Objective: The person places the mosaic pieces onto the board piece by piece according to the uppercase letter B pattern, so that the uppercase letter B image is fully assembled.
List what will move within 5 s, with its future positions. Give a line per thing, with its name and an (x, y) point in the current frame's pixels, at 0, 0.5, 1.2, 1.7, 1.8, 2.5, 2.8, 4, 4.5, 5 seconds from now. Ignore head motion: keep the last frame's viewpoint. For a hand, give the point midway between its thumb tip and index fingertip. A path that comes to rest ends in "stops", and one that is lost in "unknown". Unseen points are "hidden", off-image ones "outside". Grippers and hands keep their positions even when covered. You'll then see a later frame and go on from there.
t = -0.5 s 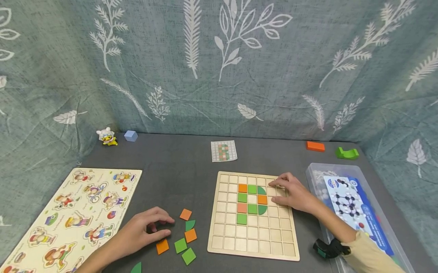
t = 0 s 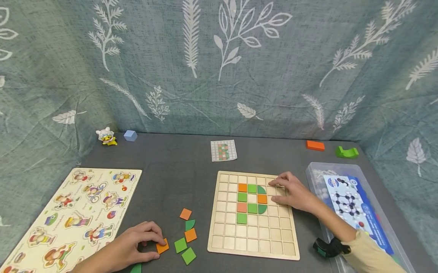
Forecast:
orange square tile: (162, 246) (164, 239) (247, 224) (254, 221) stops
salmon square tile: (185, 214) (185, 214) (185, 214) (185, 214) (185, 214) (187, 213) (187, 213) (187, 210) (236, 231) (243, 231)
left hand: (157, 248) (159, 236) (234, 220) (243, 219) (243, 219) (215, 205) (187, 211) (182, 211) (226, 230) (232, 232)

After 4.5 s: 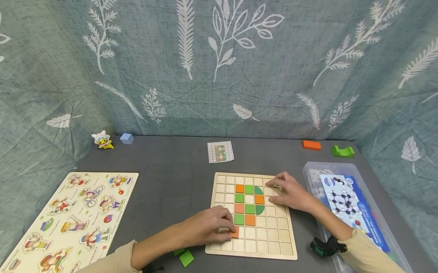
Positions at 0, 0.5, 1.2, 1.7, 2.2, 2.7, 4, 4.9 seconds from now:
dark green quarter-circle tile: (134, 271) (134, 271) (134, 271) (134, 271) outside (138, 265) (257, 229) (263, 222)
left hand: (223, 231) (230, 233) (205, 221) (150, 242) (129, 272) (136, 266) (255, 234) (255, 219)

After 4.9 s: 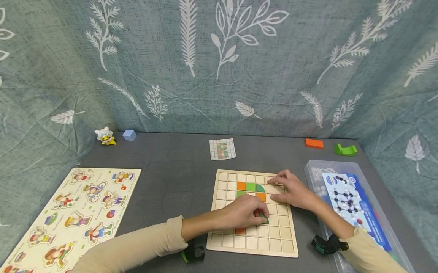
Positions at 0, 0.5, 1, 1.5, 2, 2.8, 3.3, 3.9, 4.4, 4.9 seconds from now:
light green square tile: (179, 243) (179, 243) (179, 243) (179, 243) (179, 244) (175, 236) (225, 237) (240, 242) stops
left hand: (256, 217) (251, 221) (193, 214) (173, 230) (174, 242) (169, 236) (215, 238) (230, 243) (230, 244) (192, 218)

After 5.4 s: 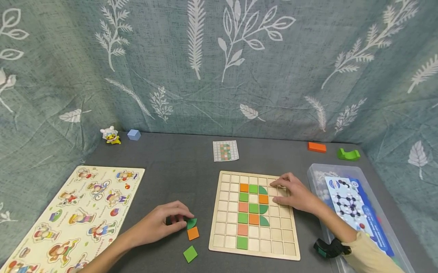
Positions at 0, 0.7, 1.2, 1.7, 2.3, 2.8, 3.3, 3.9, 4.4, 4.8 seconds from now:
orange square tile: (193, 233) (194, 233) (198, 228) (245, 238) (254, 242) stops
left hand: (183, 218) (189, 232) (195, 226) (238, 236) (247, 242) (247, 246) (238, 243) (186, 223) (186, 224) (193, 225)

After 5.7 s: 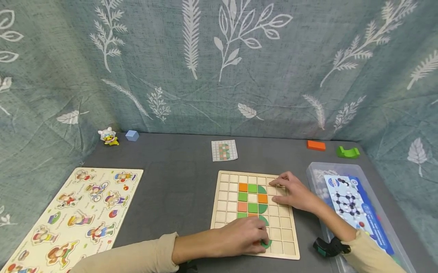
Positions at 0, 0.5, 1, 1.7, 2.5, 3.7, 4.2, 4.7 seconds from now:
light green square tile: (189, 256) (189, 256) (189, 256) (189, 256) (190, 253) (262, 230) (265, 231) hidden
left hand: (255, 245) (254, 246) (249, 248) (188, 245) (186, 253) (256, 233) (259, 236) unknown

